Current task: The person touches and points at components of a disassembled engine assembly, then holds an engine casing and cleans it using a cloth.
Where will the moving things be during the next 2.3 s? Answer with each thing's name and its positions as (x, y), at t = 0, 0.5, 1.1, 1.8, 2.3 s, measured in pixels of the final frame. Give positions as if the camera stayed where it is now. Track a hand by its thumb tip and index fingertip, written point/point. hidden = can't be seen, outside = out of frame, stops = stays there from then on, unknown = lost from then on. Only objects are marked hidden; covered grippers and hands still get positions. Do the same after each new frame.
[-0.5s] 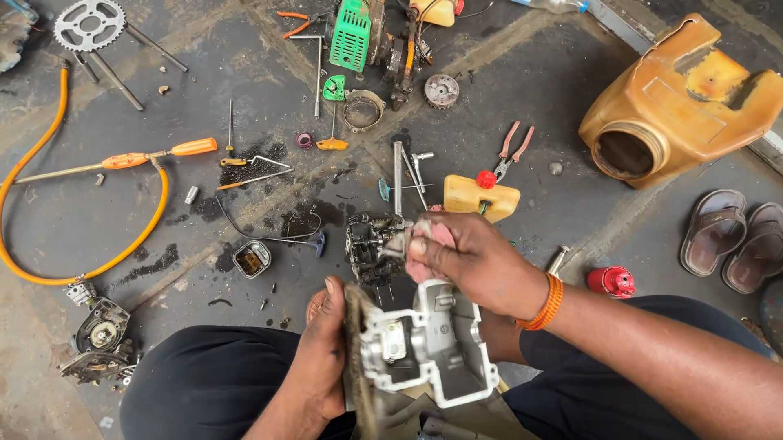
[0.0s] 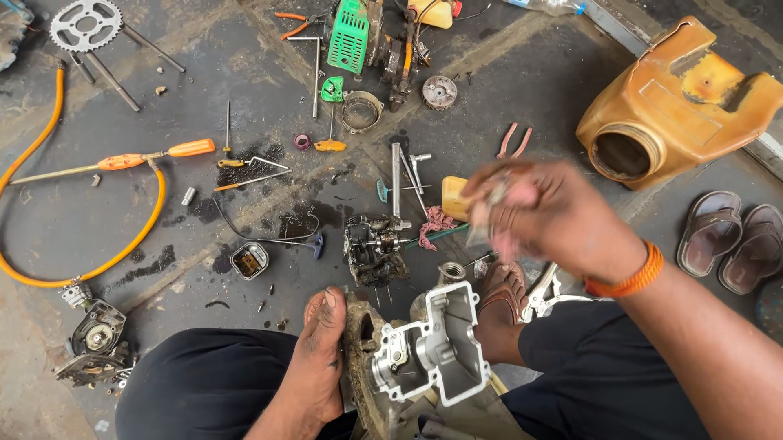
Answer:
silver metal engine casing: (418, 351) (398, 323) (396, 317) (397, 326) (392, 339)
small pink cloth: (511, 210) (448, 282) (455, 283) (453, 281) hidden
left hand: (331, 293)/(368, 299) (365, 331)/(351, 340) (390, 348)/(353, 352) (372, 347)/(349, 351) (315, 310)/(328, 321)
right hand: (480, 212)/(472, 218) (424, 288)/(417, 270) (440, 282)/(421, 280) (444, 279)/(424, 275) (452, 268)/(438, 255)

